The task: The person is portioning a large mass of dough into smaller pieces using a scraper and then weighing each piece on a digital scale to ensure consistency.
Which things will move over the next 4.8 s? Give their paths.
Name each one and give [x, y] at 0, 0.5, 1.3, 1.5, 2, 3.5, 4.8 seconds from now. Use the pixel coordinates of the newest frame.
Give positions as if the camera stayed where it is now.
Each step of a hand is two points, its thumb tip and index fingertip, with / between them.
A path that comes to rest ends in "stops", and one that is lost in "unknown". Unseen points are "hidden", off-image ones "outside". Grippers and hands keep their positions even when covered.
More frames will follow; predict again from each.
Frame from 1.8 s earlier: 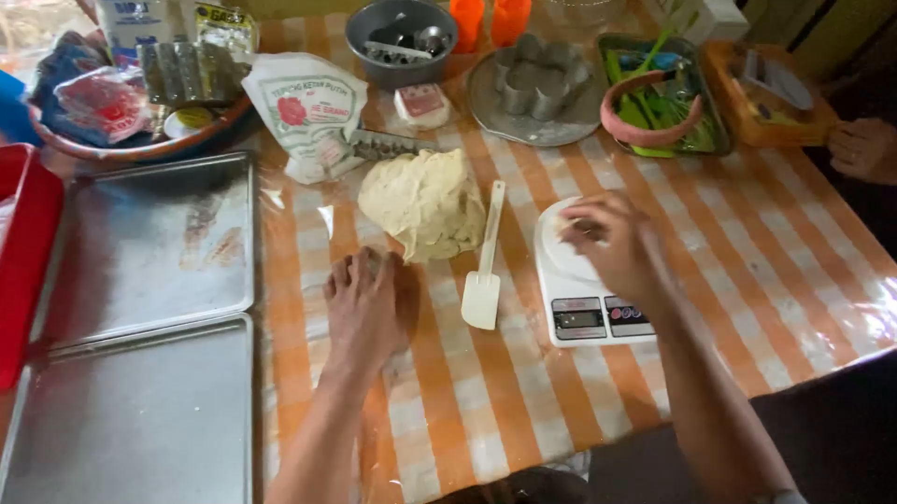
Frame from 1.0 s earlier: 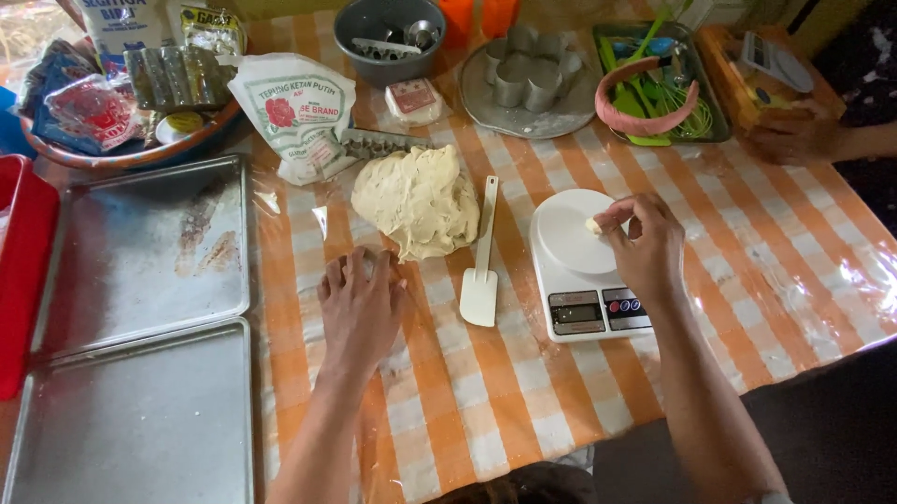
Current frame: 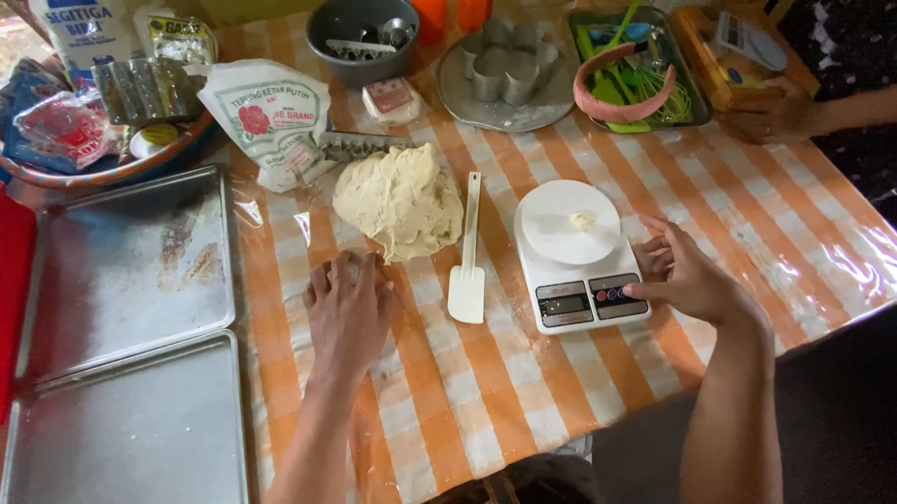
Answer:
small dough piece: [582, 220] [582, 220] [582, 220] [582, 220] [582, 220] [582, 220] [571, 239]
right hand: [627, 290]/[642, 219] [622, 288]/[628, 224] [596, 293]/[624, 222] [606, 283]/[628, 219] [584, 274]/[613, 217] [583, 251]/[603, 210] [585, 227]/[570, 213]

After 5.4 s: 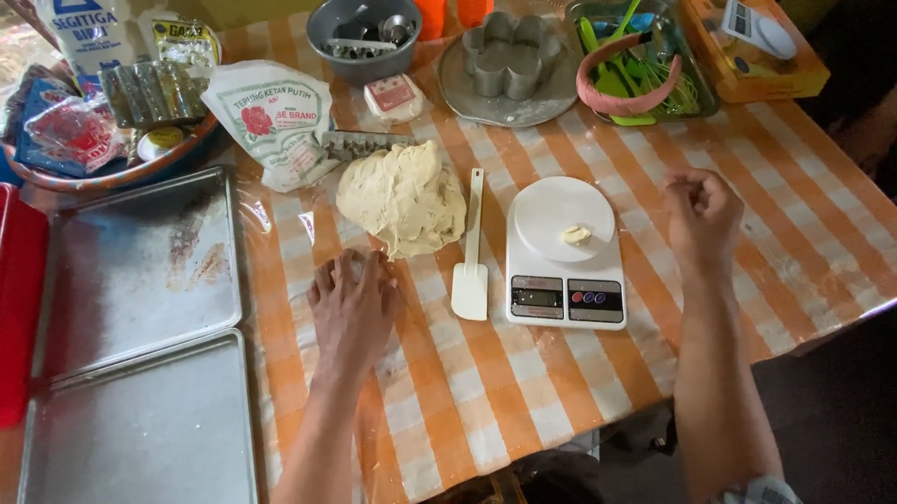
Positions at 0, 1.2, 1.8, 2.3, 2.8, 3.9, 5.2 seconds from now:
small dough piece: [576, 235] [573, 234] [574, 225] [507, 241] [410, 279] [296, 276] hidden
left hand: [389, 284]/[376, 253] [392, 284]/[377, 260] [389, 282]/[377, 257] [393, 285]/[382, 258] [411, 283]/[409, 266] [382, 332]/[375, 343] [374, 319]/[357, 321]
right hand: [671, 185]/[665, 179] [587, 237]/[586, 219] [578, 228]/[578, 218] [522, 234]/[514, 222] [404, 285]/[402, 262] [299, 281]/[292, 274] [336, 252]/[338, 258]

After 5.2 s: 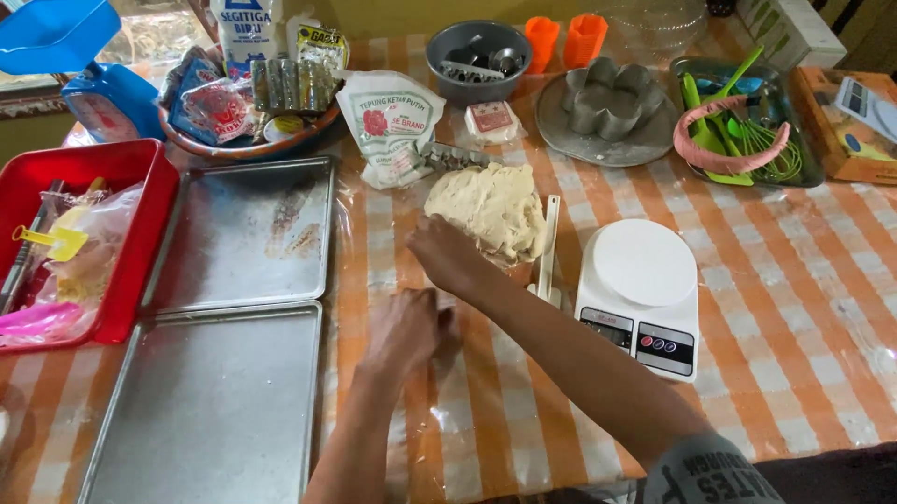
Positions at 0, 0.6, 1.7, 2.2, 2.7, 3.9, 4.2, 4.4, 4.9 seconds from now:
white plastic spatula: [545, 269] [545, 269] [529, 300] [543, 294] [571, 289] [500, 212] [488, 220] [499, 217] [474, 223]
left hand: [446, 320]/[429, 318] [383, 279]/[386, 258] [495, 257]/[468, 246] [481, 265]/[461, 246] [484, 266]/[461, 260] [459, 278]/[465, 274] [457, 282]/[457, 282] [451, 282]/[453, 286] [456, 291]/[449, 296]
right hand: [423, 251]/[423, 257] [479, 289]/[473, 285] [513, 307]/[528, 292] [530, 309]/[549, 261] [566, 298]/[563, 274] [483, 232]/[497, 230] [474, 242]/[485, 233] [490, 243]/[500, 237] [465, 247]/[478, 252]

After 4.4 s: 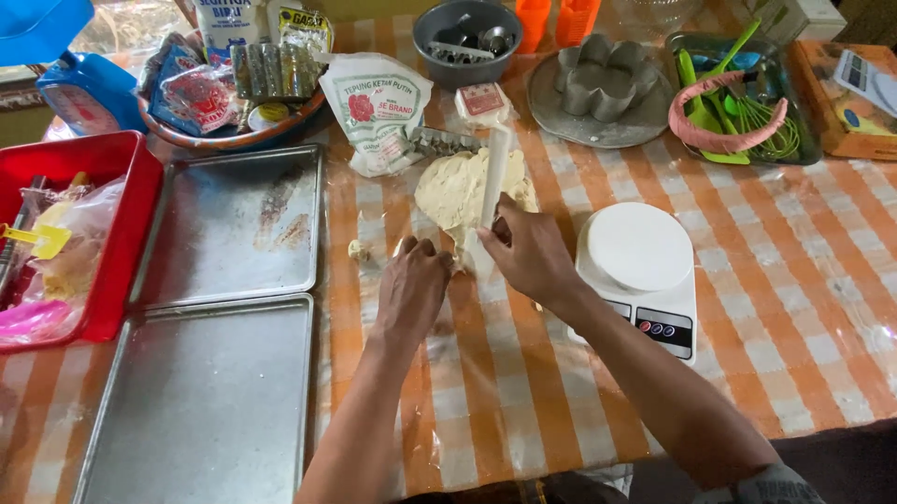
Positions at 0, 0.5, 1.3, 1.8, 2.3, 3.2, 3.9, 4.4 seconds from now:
white plastic spatula: [491, 203] [464, 209] [487, 227] stops
small dough piece: [454, 263] [450, 262] [442, 259] [491, 263] [540, 267] [658, 243] stops
left hand: [444, 270]/[446, 274] [449, 279]/[442, 284] [463, 256]/[467, 263] [445, 251]/[445, 254] [448, 265]/[443, 260] [454, 264]/[452, 258] stops
right hand: [481, 230]/[491, 223] [455, 235]/[469, 239] [452, 268]/[443, 246] [494, 236]/[484, 237] [539, 269]/[526, 252] [664, 235]/[657, 226] [704, 220]/[699, 215] [703, 223]/[698, 216]

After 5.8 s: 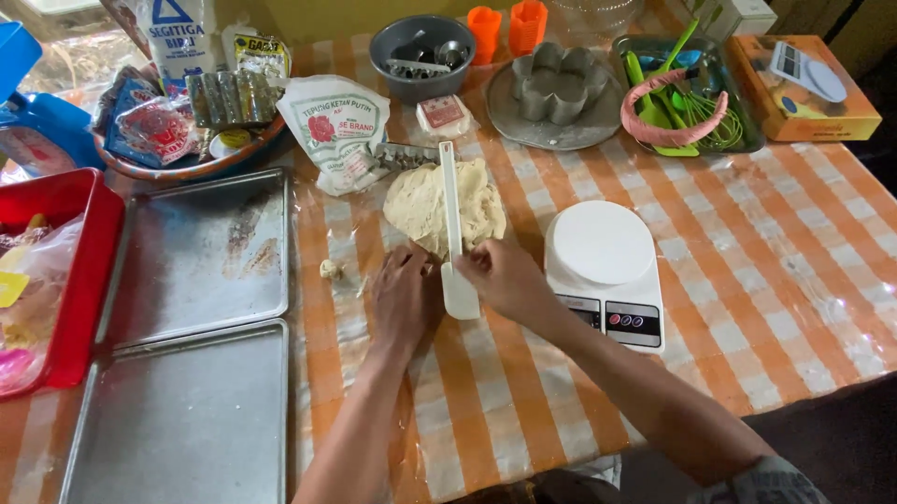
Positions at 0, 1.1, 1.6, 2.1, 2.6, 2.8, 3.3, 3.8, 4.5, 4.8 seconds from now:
white plastic spatula: [454, 235] [418, 209] [466, 227] stops
small dough piece: hidden hidden hidden [448, 262] [615, 220] [624, 230] [604, 232] stops
left hand: [430, 279]/[431, 275] [429, 283]/[427, 282] [433, 270]/[433, 269] [436, 260]/[447, 256] [412, 262]/[417, 255] [412, 265]/[414, 258] [412, 266]/[415, 257] [413, 262]/[417, 258] [406, 255]/[412, 270] [410, 255]/[412, 276]
right hand: [451, 265]/[469, 265] [423, 251]/[437, 252] [459, 264]/[484, 268] [455, 260]/[449, 255] [608, 225]/[603, 208] [620, 222]/[623, 212] [603, 230]/[601, 228] [666, 203]/[660, 208] [662, 205]/[656, 211] [626, 223]/[624, 219]

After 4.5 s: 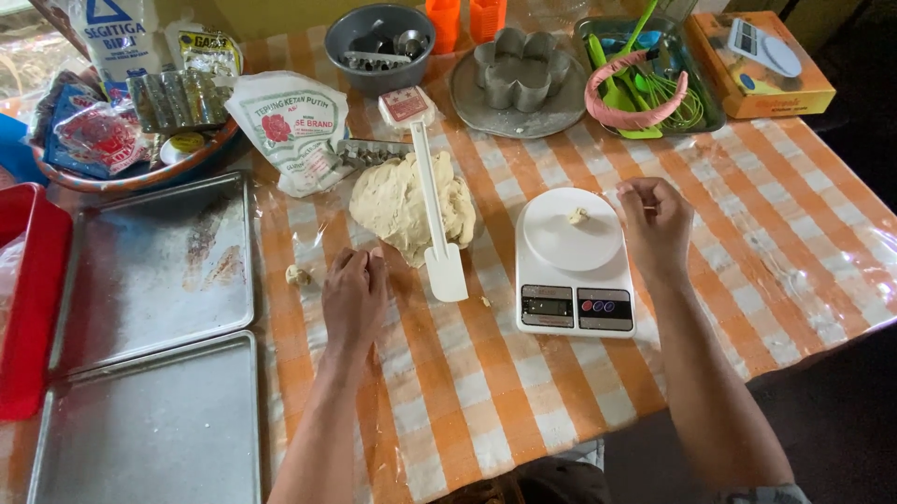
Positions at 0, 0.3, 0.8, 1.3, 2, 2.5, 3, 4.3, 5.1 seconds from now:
white plastic spatula: [435, 218] [435, 218] [435, 218] [435, 218] [435, 218] [435, 218] [435, 218] [461, 176] [402, 201]
small dough piece: [577, 216] [575, 216] [572, 226] [577, 221] [583, 212] [352, 268] [330, 267] stops
left hand: [373, 253]/[381, 268] [377, 253]/[382, 274] [376, 252]/[383, 274] [377, 252]/[380, 281] [402, 267]/[398, 277] [357, 328]/[356, 336] [361, 334]/[355, 331] [425, 255]/[406, 259] [400, 282]/[399, 282]
right hand: [627, 187]/[622, 193] [593, 208]/[591, 203] [576, 219]/[581, 219] [587, 210]/[593, 209] [574, 217]/[579, 206] [360, 273]/[344, 268] [336, 269]/[327, 258] [427, 207]/[446, 201] [399, 231]/[405, 221]

